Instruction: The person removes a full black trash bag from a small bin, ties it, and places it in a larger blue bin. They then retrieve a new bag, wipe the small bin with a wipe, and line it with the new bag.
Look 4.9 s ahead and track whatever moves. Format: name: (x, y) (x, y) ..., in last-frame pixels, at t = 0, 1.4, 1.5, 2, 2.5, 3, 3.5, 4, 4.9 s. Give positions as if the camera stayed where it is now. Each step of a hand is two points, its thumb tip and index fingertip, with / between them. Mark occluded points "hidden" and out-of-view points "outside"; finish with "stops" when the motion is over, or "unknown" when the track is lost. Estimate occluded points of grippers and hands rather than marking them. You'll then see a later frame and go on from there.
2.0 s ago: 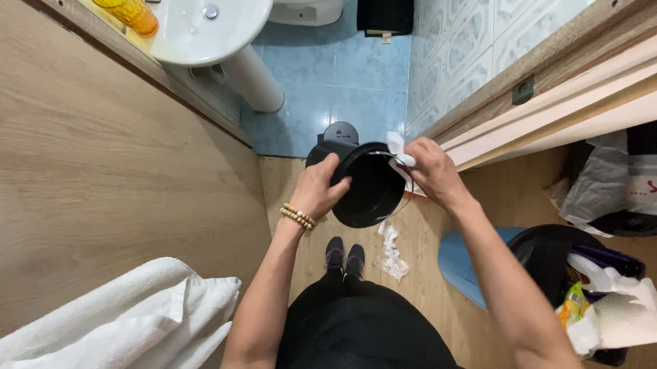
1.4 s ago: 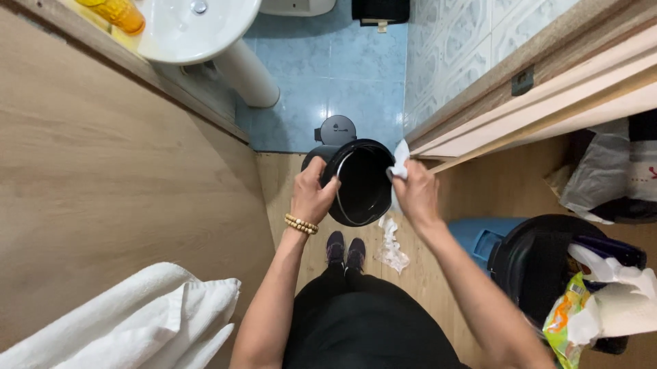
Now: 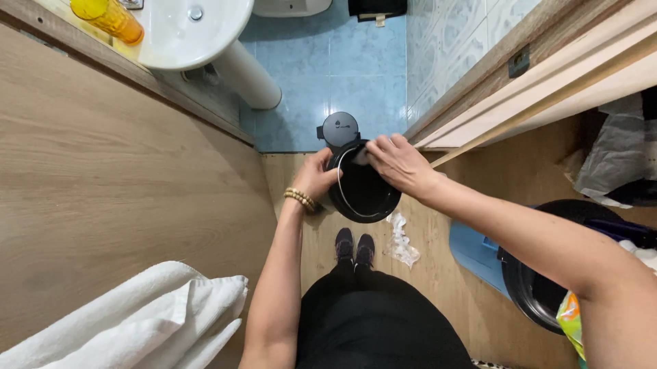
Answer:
small black bin bucket with wire handle: (362, 181) (354, 166) (350, 164) (355, 172) (357, 180) (361, 189) (358, 174) (361, 187) (360, 183)
white wet wipe: (361, 156) (354, 188) (359, 161) (383, 170) (340, 153) (383, 163) (366, 206) (368, 207) hidden
left hand: (338, 170)/(335, 164) (327, 159)/(320, 166) (327, 160)/(320, 166) (332, 166)/(325, 168) (344, 175)/(333, 167) (337, 180)/(328, 176) (336, 169)/(325, 167) (333, 178)/(326, 177) (331, 179)/(327, 175)
right hand: (381, 166)/(380, 156) (371, 186)/(360, 189) (379, 176)/(366, 173) (393, 167)/(383, 158) (344, 168)/(339, 159) (388, 157)/(388, 153) (368, 196)/(369, 195) (369, 190)/(367, 188) (339, 196)/(337, 198)

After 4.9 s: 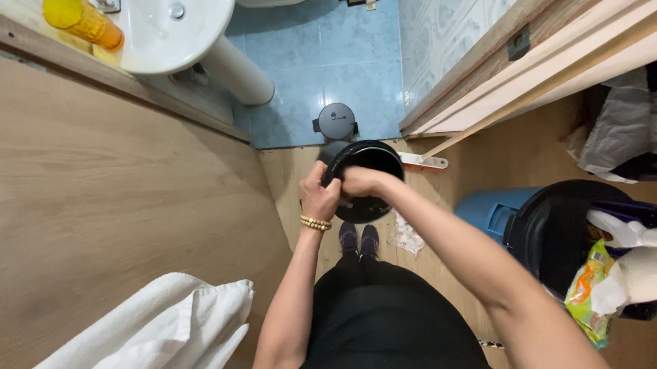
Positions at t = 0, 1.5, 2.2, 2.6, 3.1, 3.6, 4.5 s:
small black bin bucket with wire handle: (361, 179) (364, 161) (358, 160) (367, 164) (364, 166) (341, 160) (367, 175)
white wet wipe: hidden (333, 159) (337, 176) (345, 168) (355, 157) (366, 146) hidden
left hand: (331, 177)/(327, 174) (328, 158)/(328, 176) (327, 163)/(323, 178) (336, 163)/(328, 175) (339, 163)/(329, 170) (325, 145)/(312, 153) (341, 159)/(327, 165)
right hand: (341, 194)/(340, 196) (333, 155)/(330, 150) (334, 166)/(338, 159) (335, 174)/(334, 165) (341, 181)/(339, 179) (364, 174)/(366, 163) (339, 167)/(339, 160)

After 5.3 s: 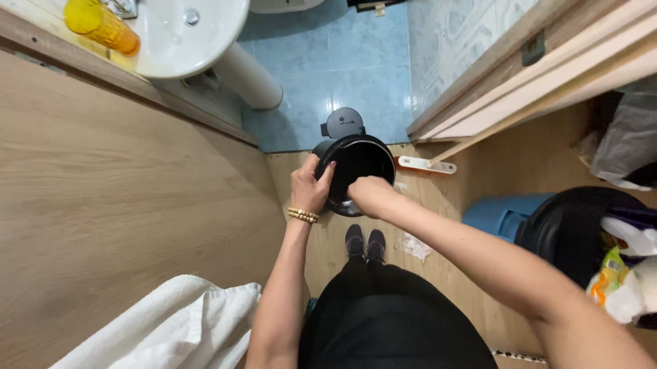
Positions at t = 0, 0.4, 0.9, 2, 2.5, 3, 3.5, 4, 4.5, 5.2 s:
small black bin bucket with wire handle: (355, 175) (352, 177) (356, 168) (358, 192) (347, 184) (343, 180) (322, 135) (311, 148) stops
white wet wipe: (351, 205) (349, 200) (347, 193) (335, 191) (377, 194) (381, 203) (371, 163) (384, 182) (404, 193) (404, 193)
left hand: (333, 162)/(321, 169) (333, 161)/(323, 164) (336, 149)/(320, 162) (326, 177)/(321, 181) (323, 164)/(320, 175) (330, 157)/(325, 157) (341, 142)/(337, 136) (354, 164)/(349, 147) (379, 204)/(384, 190) (441, 211)/(462, 181)
right hand: (354, 204)/(355, 201) (371, 186)/(375, 181) (350, 208)/(349, 198) (340, 214)/(332, 200) (382, 200)/(376, 185) (391, 187)/(388, 181) (377, 154)/(376, 146) (387, 173)/(388, 165) (411, 197)/(420, 195) (458, 205)/(472, 195)

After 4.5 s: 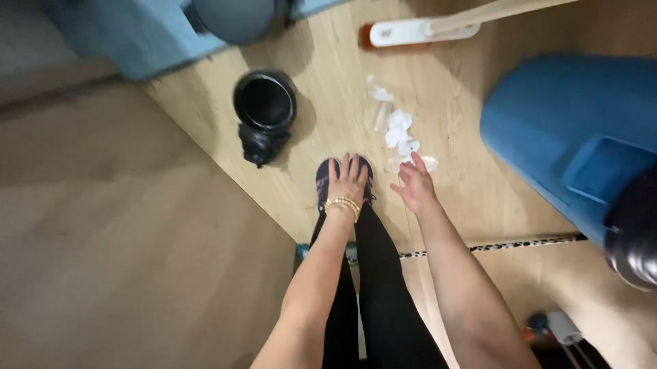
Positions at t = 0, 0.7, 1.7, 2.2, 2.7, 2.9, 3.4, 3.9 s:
left hand: (360, 187)/(362, 164) (451, 206)/(479, 150) outside outside outside outside outside outside
right hand: (402, 164)/(415, 152) (476, 184)/(497, 157) outside outside outside outside outside outside

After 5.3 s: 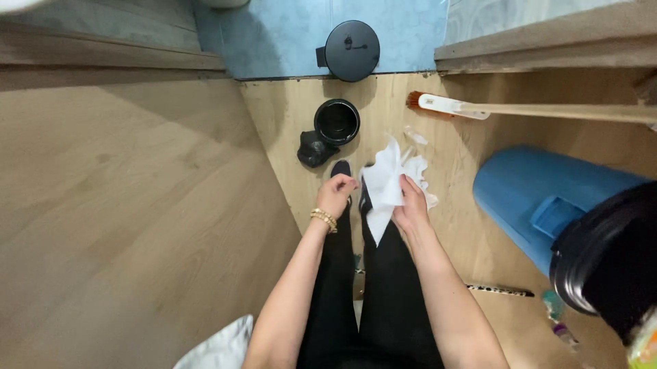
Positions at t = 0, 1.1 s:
small black bin bucket with wire handle: (337, 122) (336, 102)
white paper towel sheet: (384, 188) (352, 114)
left hand: (353, 182)/(355, 184) (316, 106)/(313, 109)
right hand: (402, 175)/(394, 169) (360, 106)/(360, 103)

